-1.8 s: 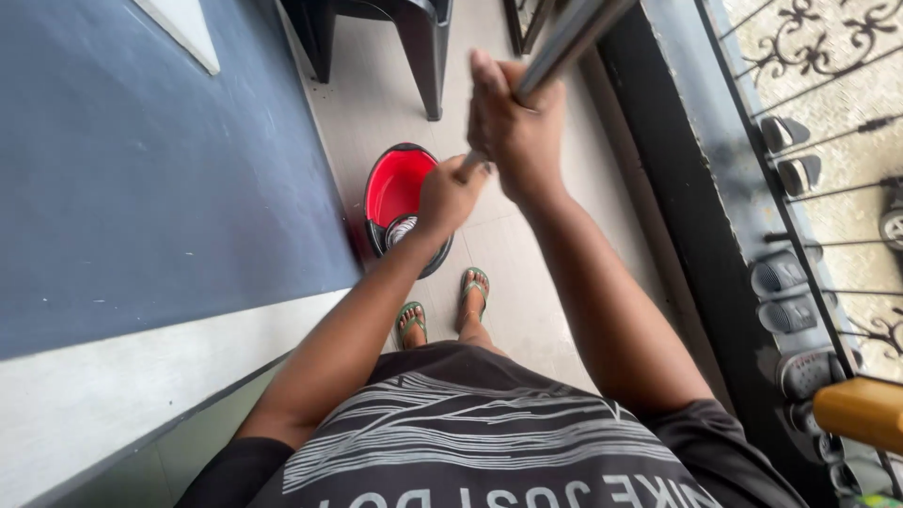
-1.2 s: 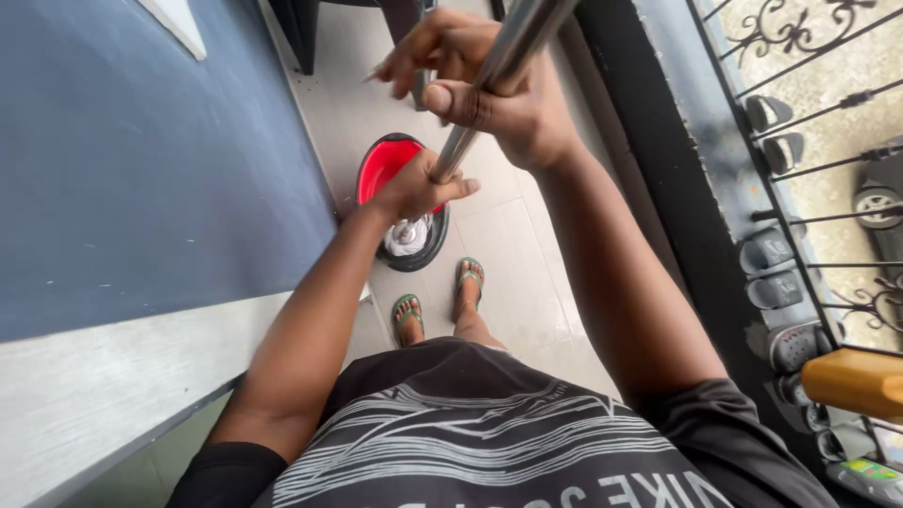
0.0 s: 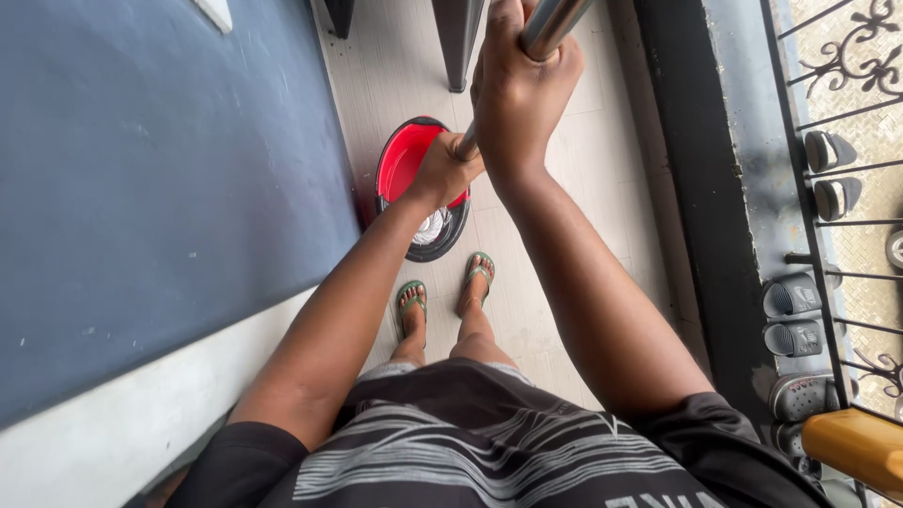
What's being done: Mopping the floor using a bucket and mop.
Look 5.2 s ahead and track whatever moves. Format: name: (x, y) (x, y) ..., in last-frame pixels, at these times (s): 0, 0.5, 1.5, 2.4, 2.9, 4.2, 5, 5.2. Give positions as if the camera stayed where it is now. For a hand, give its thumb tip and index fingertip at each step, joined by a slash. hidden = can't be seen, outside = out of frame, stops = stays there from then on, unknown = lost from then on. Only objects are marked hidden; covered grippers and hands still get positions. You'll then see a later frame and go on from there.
string mop with metal pole and purple grip: (467, 144) (453, 158) (462, 163) (450, 166) (453, 158) (509, 213) outside outside
left hand: (496, 159)/(476, 175) (478, 170)/(446, 188) (482, 184)/(449, 191) (483, 173)/(450, 187) (486, 160)/(464, 183) (517, 211)/(500, 213) (900, 383)/(802, 370) outside/(835, 398)
right hand: outside/(498, 52) (429, 28)/(452, 83) (457, 18)/(466, 90) (424, 64)/(450, 98) (413, 61)/(446, 107) (506, 163)/(508, 203) outside outside

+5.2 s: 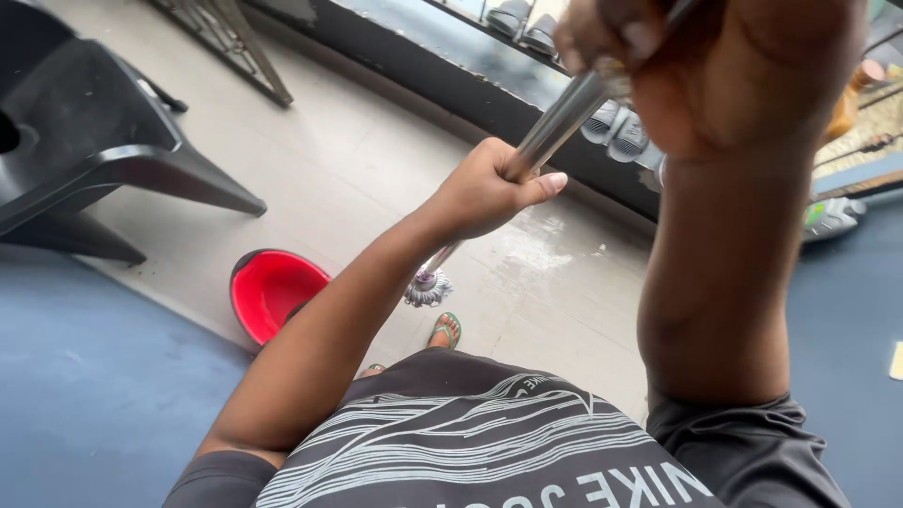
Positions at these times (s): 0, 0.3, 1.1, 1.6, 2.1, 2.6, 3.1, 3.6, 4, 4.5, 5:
string mop with metal pole and purple grip: (533, 152) (632, 143) (647, 163) (614, 193) (623, 198) (593, 285) (567, 304) (559, 330) (538, 302) (559, 314) (548, 282)
left hand: (563, 176)/(504, 201) (648, 170)/(606, 178) (632, 216)/(632, 177) (590, 222)/(588, 220) (603, 232)/(608, 219) (589, 295)/(566, 288) (572, 297)/(554, 289) (565, 325)/(541, 319) (544, 296)/(530, 289) (564, 309)/(544, 306) (550, 282)/(535, 276)
right hand: outside/(632, 39) outside/(755, 62) (731, 83)/(729, 115) (703, 133)/(697, 176) (687, 167)/(675, 212) (663, 326)/(663, 344) (575, 365)/(581, 409) (617, 406)/(611, 465) (545, 366)/(561, 413) (626, 371)/(621, 430) (572, 333)/(569, 370)

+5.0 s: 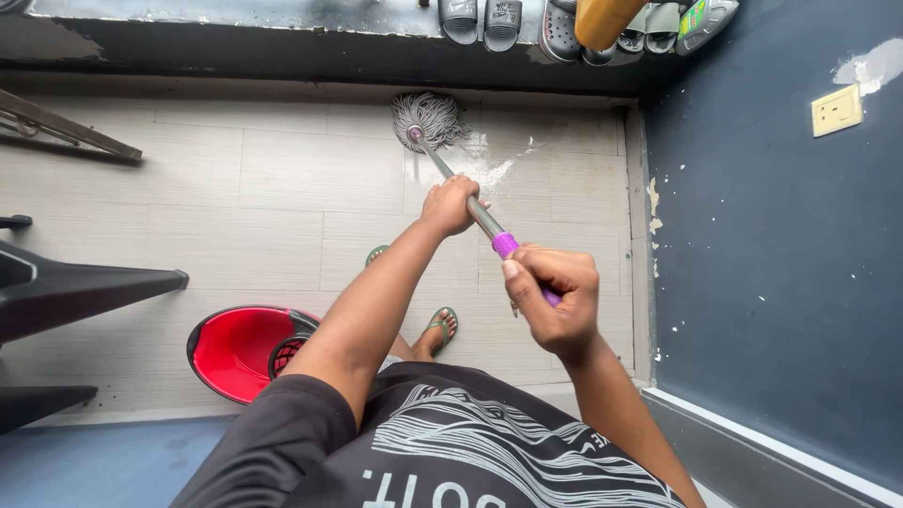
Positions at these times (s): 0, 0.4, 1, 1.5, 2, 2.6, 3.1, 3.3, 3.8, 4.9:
string mop with metal pole and purple grip: (480, 214) (499, 258) (478, 248) (424, 242) (432, 253) (421, 225) (464, 268) (470, 258) (519, 284) (505, 274)
left hand: (488, 206)/(472, 207) (507, 240)/(488, 246) (495, 229)/(472, 232) (451, 221)/(435, 230) (463, 236)/(440, 239) (442, 216)/(426, 217) (471, 247)/(453, 249) (475, 236)/(456, 240) (516, 259)/(493, 261) (514, 251)/(499, 253)
right hand: (510, 267)/(525, 304) (561, 334)/(578, 377) (531, 305)/(532, 353) (427, 304)/(437, 342) (462, 327)/(467, 369) (437, 287)/(442, 319) (474, 390)/(529, 400) (488, 365)/(533, 379) (581, 399)/(619, 422) (531, 366)/(551, 397)

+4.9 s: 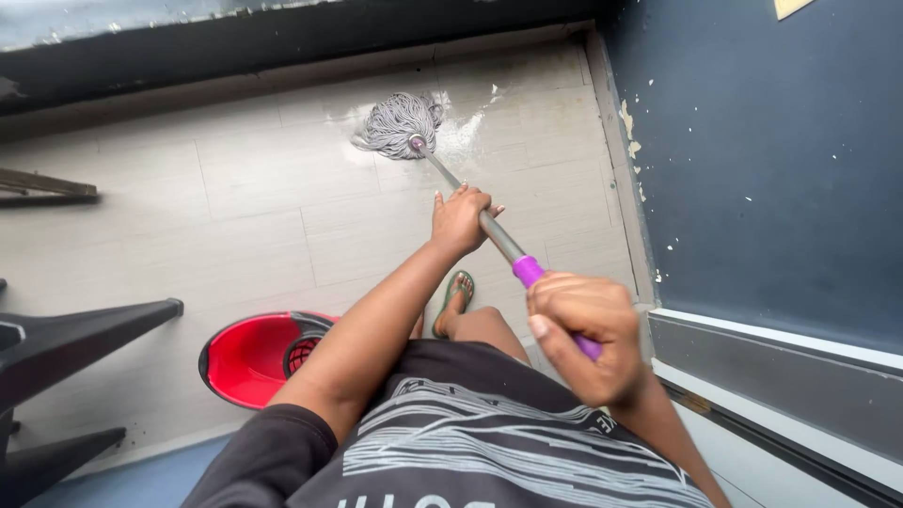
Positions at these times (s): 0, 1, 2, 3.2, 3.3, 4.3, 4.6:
string mop with metal pole and purple grip: (495, 231) (519, 211) (588, 192) (588, 223) (588, 230) (545, 227) (506, 209)
left hand: (501, 207)/(486, 213) (513, 194)/(497, 194) (567, 182)/(549, 190) (573, 212)/(557, 213) (571, 216)/(558, 216) (528, 220)/(519, 223) (499, 203)/(492, 204)
right hand: (538, 314)/(563, 339) (576, 281)/(600, 300) (683, 242)/(707, 260) (689, 285)/(716, 313) (695, 287)/(724, 319) (651, 289)/(682, 312) (574, 271)/(599, 294)

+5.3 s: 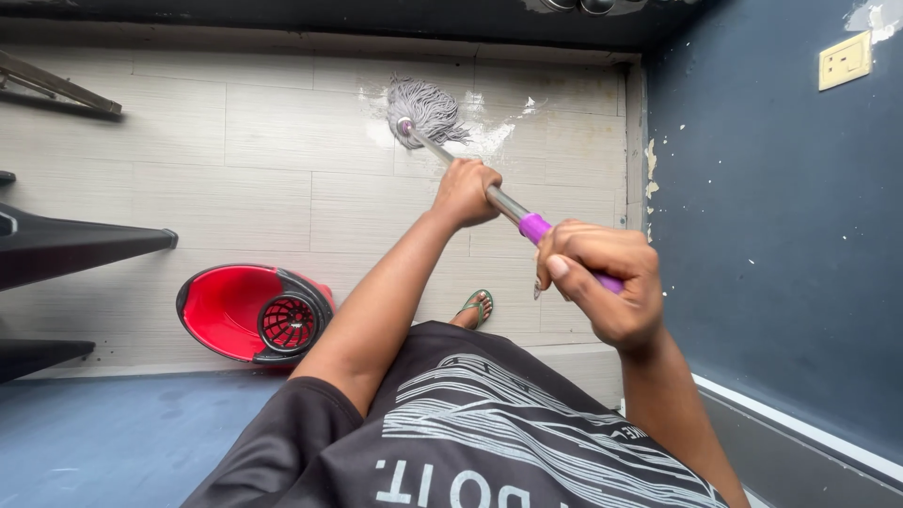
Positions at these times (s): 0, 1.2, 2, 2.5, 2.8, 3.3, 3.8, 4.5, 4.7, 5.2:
string mop with metal pole and purple grip: (502, 202) (483, 214) (459, 203) (453, 198) (438, 204) (484, 223) (557, 253) (611, 248) (615, 269) (629, 275)
left hand: (494, 199)/(489, 205) (475, 205)/(469, 206) (464, 194)/(457, 197) (460, 198)/(454, 200) (446, 195)/(439, 196) (483, 209)/(474, 211) (527, 241)/(522, 231) (585, 221)/(573, 221) (598, 238)/(578, 237) (591, 264)/(589, 265)
right hand: (555, 262)/(568, 298) (529, 274)/(539, 307) (502, 252)/(513, 298) (469, 280)/(492, 307) (448, 274)/(469, 300) (539, 294)/(551, 322) (642, 332)/(666, 358) (719, 313)/(712, 351) (724, 341)/(720, 380) (833, 343)/(823, 402)

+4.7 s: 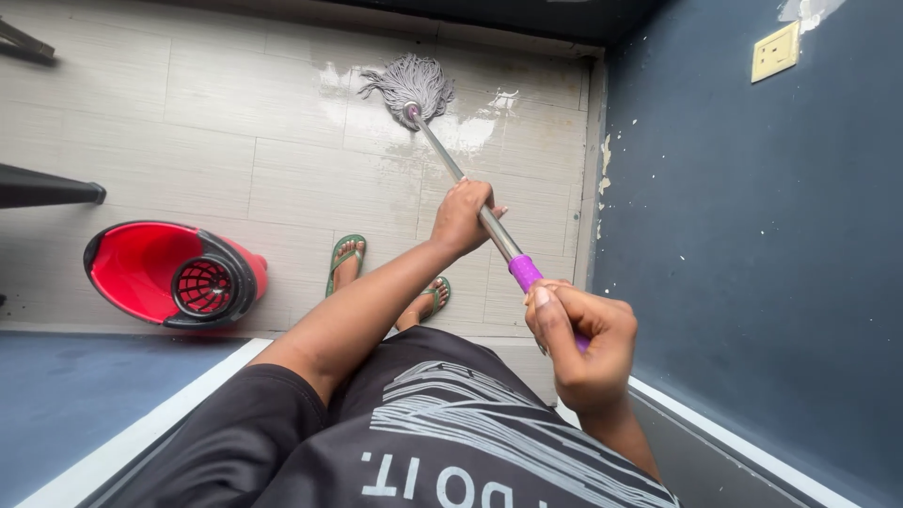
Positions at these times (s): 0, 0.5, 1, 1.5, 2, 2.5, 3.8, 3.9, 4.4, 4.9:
string mop with metal pole and purple grip: (495, 230) (508, 236) (439, 245) (465, 277) (546, 257) (587, 268) (559, 202) (549, 193) (521, 156) (540, 161)
left hand: (507, 209)/(487, 206) (497, 235)/(494, 236) (444, 255)/(431, 245) (489, 281)/(464, 281) (554, 258)/(539, 256) (560, 262)/(553, 262) (561, 206)/(536, 209) (552, 199)/(526, 202) (524, 167)/(508, 166) (539, 177)/(526, 179)
right hand: (550, 290)/(545, 334) (652, 294)/(635, 357) (551, 324)/(526, 385) (543, 391)/(506, 449) (609, 316)/(575, 361) (729, 356)/(710, 411) (668, 272)/(693, 305) (624, 257)/(667, 285) (575, 173)/(573, 230) (574, 192)/(635, 222)

